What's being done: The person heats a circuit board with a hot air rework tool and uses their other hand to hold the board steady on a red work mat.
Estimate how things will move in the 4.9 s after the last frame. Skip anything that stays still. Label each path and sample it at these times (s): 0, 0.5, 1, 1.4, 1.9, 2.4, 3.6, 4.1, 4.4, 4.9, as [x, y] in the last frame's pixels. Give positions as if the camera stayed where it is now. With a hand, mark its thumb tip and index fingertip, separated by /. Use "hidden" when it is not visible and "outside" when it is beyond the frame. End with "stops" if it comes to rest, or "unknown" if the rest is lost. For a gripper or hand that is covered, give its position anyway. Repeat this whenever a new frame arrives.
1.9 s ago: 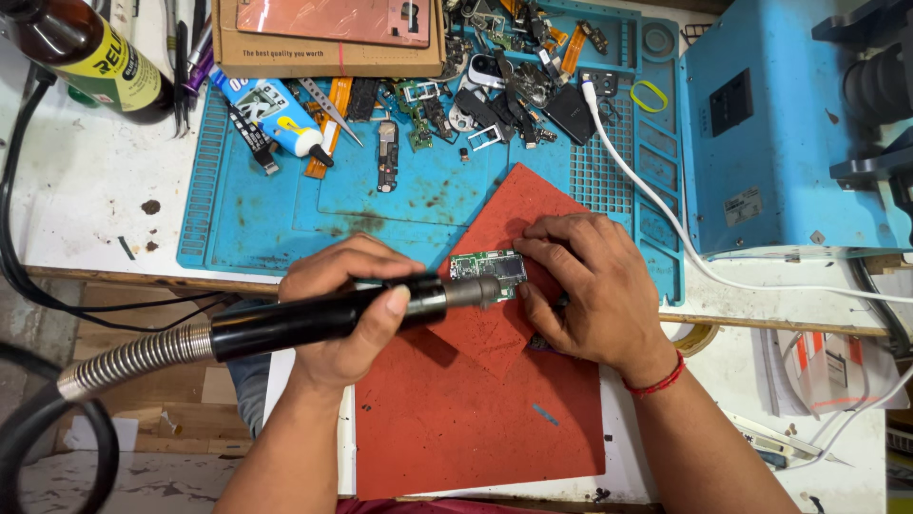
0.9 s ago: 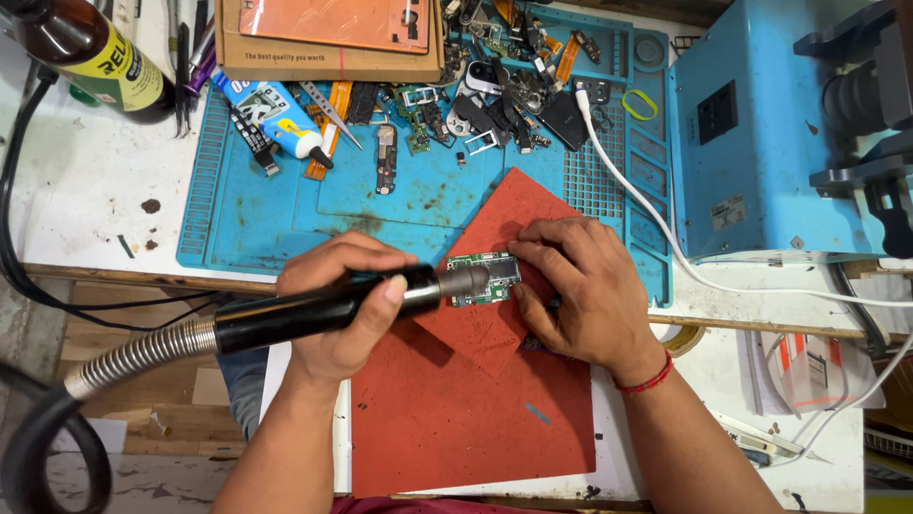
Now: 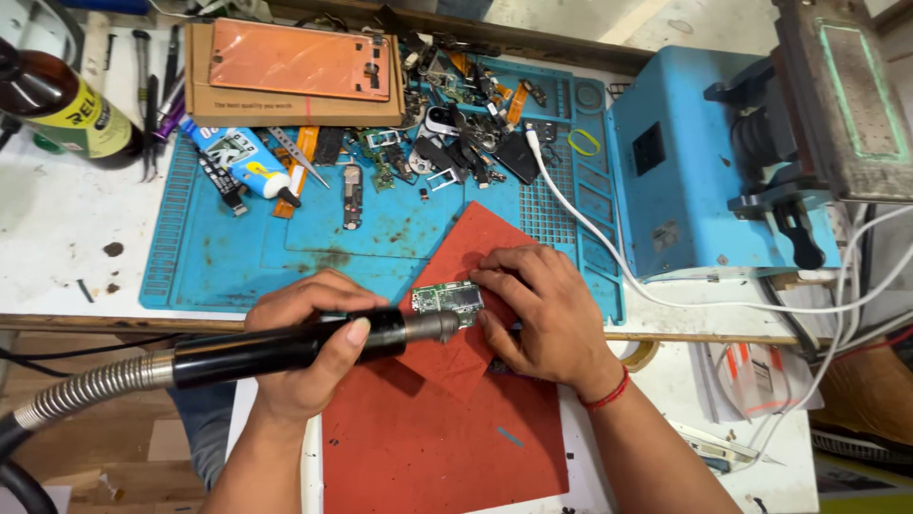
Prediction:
black hot air rework gun: [288, 347] [290, 349] [286, 343] [288, 347] [283, 347] [291, 345] [286, 323] [289, 333] stops
left hand: [363, 318]/[364, 306] [362, 323]/[362, 308] [363, 313]/[364, 301] [364, 319]/[363, 302] [357, 320]/[357, 306] [359, 313]/[360, 302] [340, 291]/[346, 285] [350, 304]/[353, 303] [350, 303]/[353, 299] [344, 301]/[352, 294]

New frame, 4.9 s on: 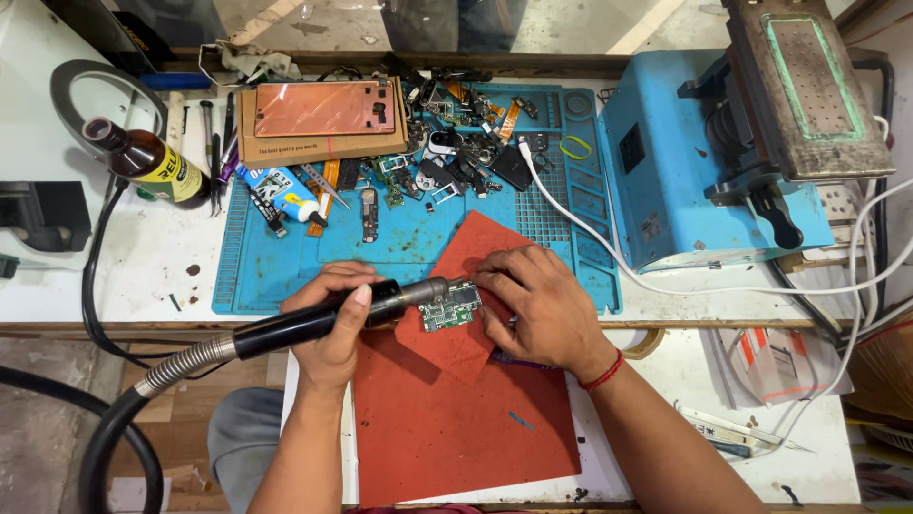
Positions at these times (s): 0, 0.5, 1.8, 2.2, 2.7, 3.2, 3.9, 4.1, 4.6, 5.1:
small green circuit board: [449, 306] [451, 304] [442, 296] [443, 296] [439, 303] [444, 308] [449, 286] stops
right hand: [484, 309]/[475, 277] [484, 306]/[475, 277] [482, 303]/[466, 271] [481, 304]/[467, 272] [475, 310]/[463, 277] [483, 304]/[464, 276] [473, 318]/[482, 285] [470, 330]/[479, 275] [467, 318]/[471, 269] [474, 316]/[477, 280]

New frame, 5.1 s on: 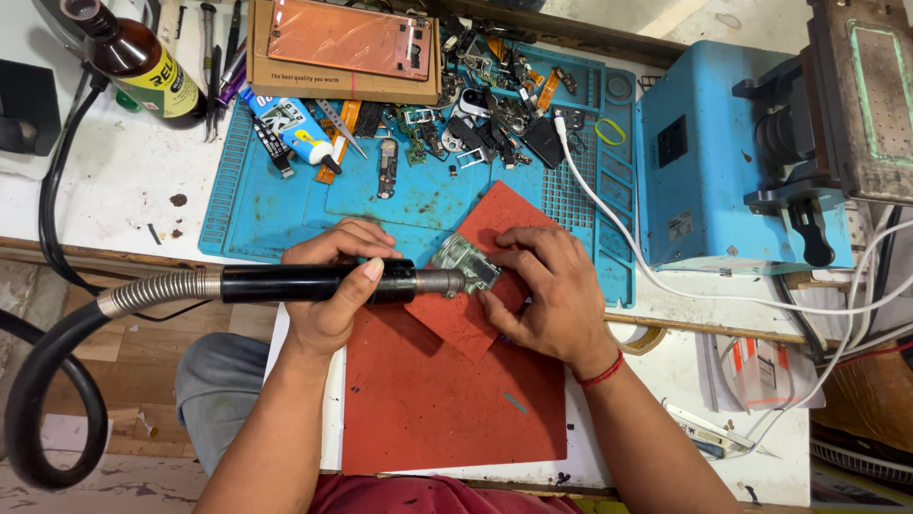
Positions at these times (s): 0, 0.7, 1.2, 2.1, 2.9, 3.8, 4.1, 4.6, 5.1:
small green circuit board: [465, 266] [462, 282] [461, 285] [463, 282] stops

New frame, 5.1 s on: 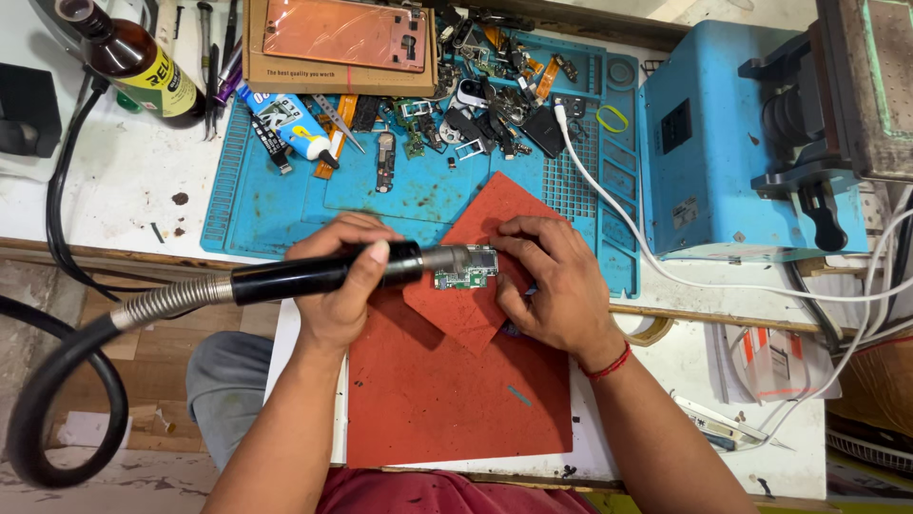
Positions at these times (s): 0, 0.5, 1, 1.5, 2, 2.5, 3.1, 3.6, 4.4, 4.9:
black hot air rework gun: [327, 273] [328, 270] [322, 272] [318, 272] [322, 273] [325, 275] [309, 272] [331, 263] [313, 251] [302, 243]
left hand: [382, 247]/[386, 244] [386, 247]/[391, 248] [379, 247]/[385, 246] [374, 247]/[382, 245] [375, 246]/[381, 245] [382, 249]/[385, 246] [370, 253]/[386, 234] [391, 245]/[397, 238] [378, 234]/[391, 231] [370, 218]/[382, 218]
right hand: [507, 279]/[495, 241] [502, 280]/[489, 242] [498, 288]/[489, 238] [491, 288]/[482, 248] [495, 283]/[488, 241] [494, 284]/[490, 243] [501, 279]/[500, 241] [502, 279]/[497, 239] [501, 278]/[500, 240] [495, 274]/[494, 237]

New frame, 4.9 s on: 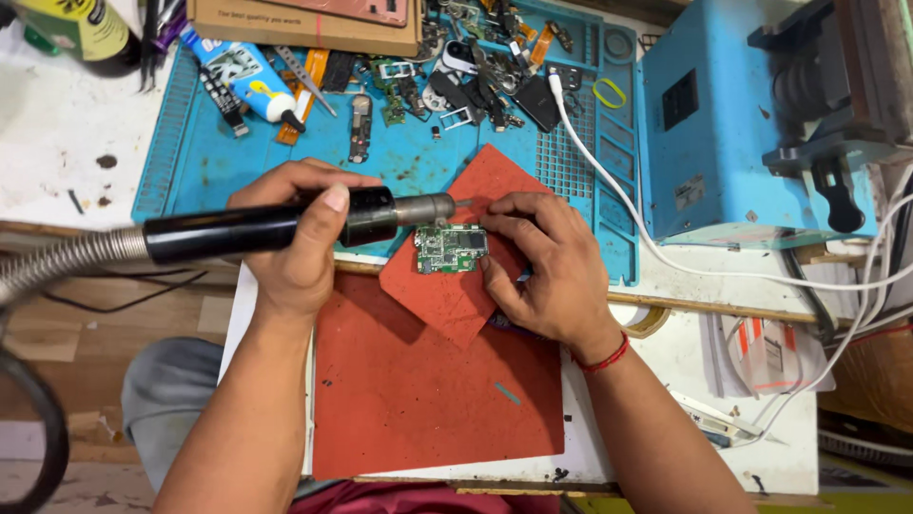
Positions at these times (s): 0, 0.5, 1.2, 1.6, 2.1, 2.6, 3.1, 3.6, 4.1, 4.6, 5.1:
black hot air rework gun: [270, 228] [283, 244] [276, 247] [281, 248] [291, 246] [302, 255] [305, 259] [295, 256] [296, 253] [299, 256] [300, 263]
left hand: [350, 199]/[363, 201] [358, 217]/[365, 211] [353, 222]/[363, 223] [359, 223]/[366, 225] [366, 218]/[373, 213] [374, 227]/[383, 221] [374, 229]/[384, 223] [368, 228]/[381, 222] [371, 226]/[377, 221] [369, 227]/[376, 219] [374, 236]/[380, 227]

